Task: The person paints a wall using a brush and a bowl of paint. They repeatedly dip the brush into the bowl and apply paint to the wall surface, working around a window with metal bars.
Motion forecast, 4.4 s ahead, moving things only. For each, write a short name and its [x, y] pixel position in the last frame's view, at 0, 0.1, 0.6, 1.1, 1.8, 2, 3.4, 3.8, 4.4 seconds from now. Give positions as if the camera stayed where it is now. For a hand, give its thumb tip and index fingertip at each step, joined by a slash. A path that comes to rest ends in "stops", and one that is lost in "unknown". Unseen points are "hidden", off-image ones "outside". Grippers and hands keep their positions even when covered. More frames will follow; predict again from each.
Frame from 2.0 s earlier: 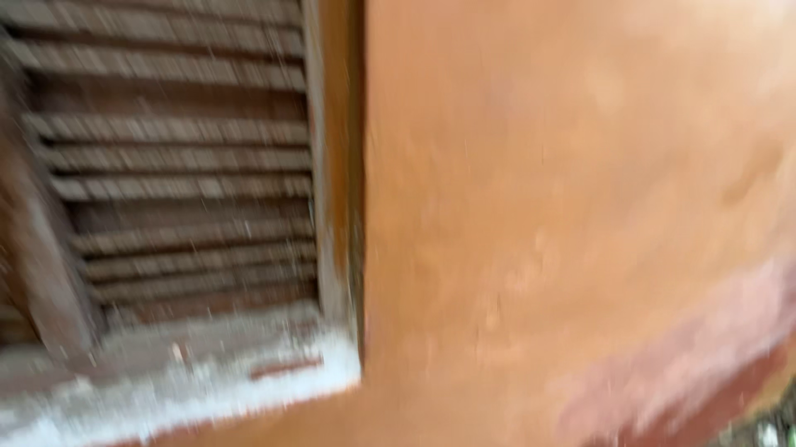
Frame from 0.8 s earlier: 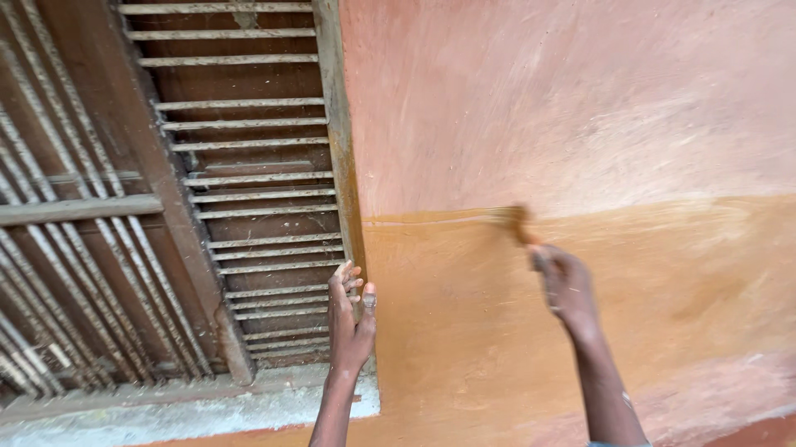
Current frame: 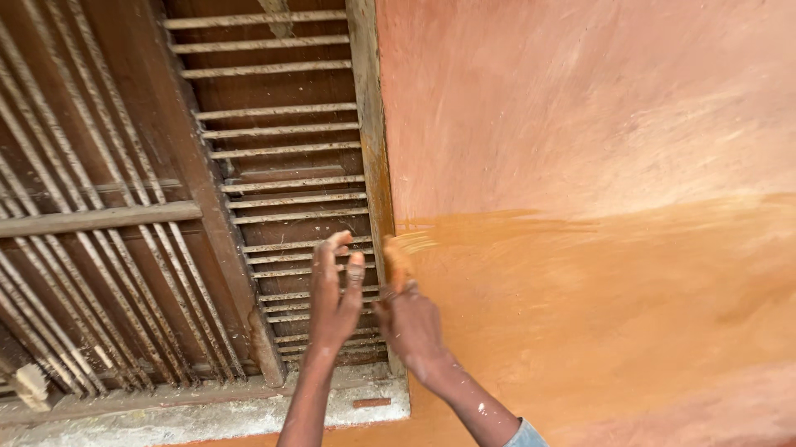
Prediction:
paintbrush with orange handle: [399, 263] [383, 272] [403, 257] [648, 250] [436, 245] [397, 256] [738, 235] [556, 253] [449, 416]
left hand: [358, 256]/[347, 237] [344, 254]/[332, 233] [343, 256]/[335, 231] [404, 261]/[394, 242] [393, 309]/[381, 289] [367, 329]/[366, 308] [564, 269]/[541, 253] [466, 355]/[456, 330] [424, 390]/[413, 373]
right hand: [381, 303]/[386, 294] [365, 316]/[373, 315] [403, 291]/[411, 304] [630, 265]/[625, 281] [422, 285]/[421, 290] [385, 295]/[391, 320] [712, 252]/[717, 258] [545, 300]/[545, 295] outside

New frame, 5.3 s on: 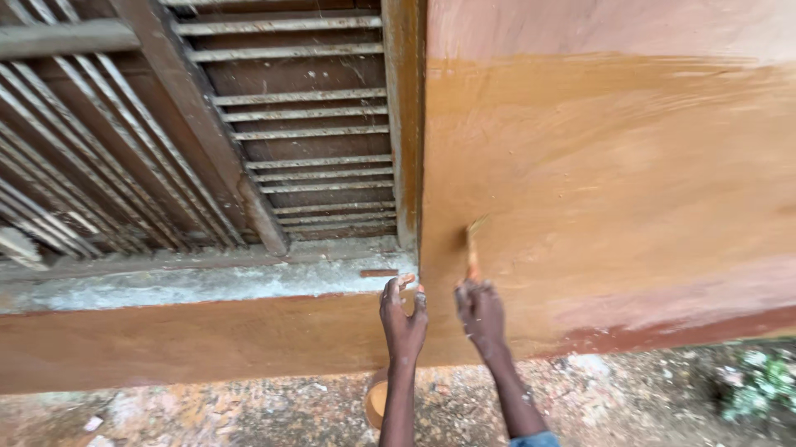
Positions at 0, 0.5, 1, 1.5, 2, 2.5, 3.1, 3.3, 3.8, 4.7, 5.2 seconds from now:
paintbrush with orange handle: [473, 255] [457, 310] [612, 286] [601, 283] [591, 279] [579, 283] [564, 288] [497, 288] [493, 289] [459, 307] [563, 277]
left hand: [420, 292]/[409, 279] [453, 287]/[443, 276] [484, 281]/[474, 271] [491, 281]/[475, 267] [479, 288]/[463, 275] [462, 280]/[444, 265] [437, 287]/[421, 266] [445, 292]/[420, 268] [459, 284]/[437, 264] [455, 280]/[443, 272] [441, 288]/[436, 284]
right hand: [456, 288]/[461, 291] [461, 332]/[462, 327] [585, 293]/[583, 306] [476, 336]/[469, 325] [566, 294]/[569, 303] [454, 340]/[454, 337] [545, 302]/[542, 313] [488, 313]/[488, 317] [495, 312]/[497, 316] [469, 331]/[470, 333] [546, 293]/[548, 309]

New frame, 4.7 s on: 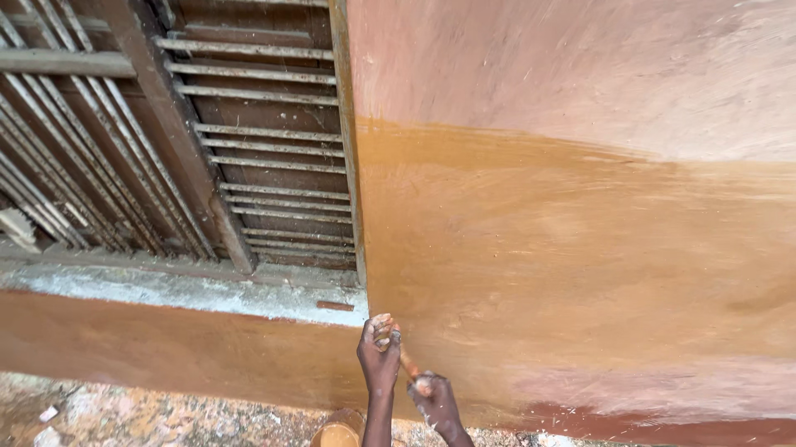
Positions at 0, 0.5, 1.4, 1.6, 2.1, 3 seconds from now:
paintbrush with orange handle: [405, 360] [513, 347] [441, 364] [517, 383] [496, 386] [460, 391]
left hand: [396, 330]/[387, 319] [385, 336]/[380, 331] [378, 342]/[376, 334] [392, 335]/[395, 333] [421, 335]/[425, 345] [359, 389]/[344, 373]
right hand: [410, 387]/[412, 390] [495, 361]/[493, 378] [432, 384]/[432, 388] [496, 390]/[489, 408] [403, 393]/[407, 390] [443, 403]/[443, 417]

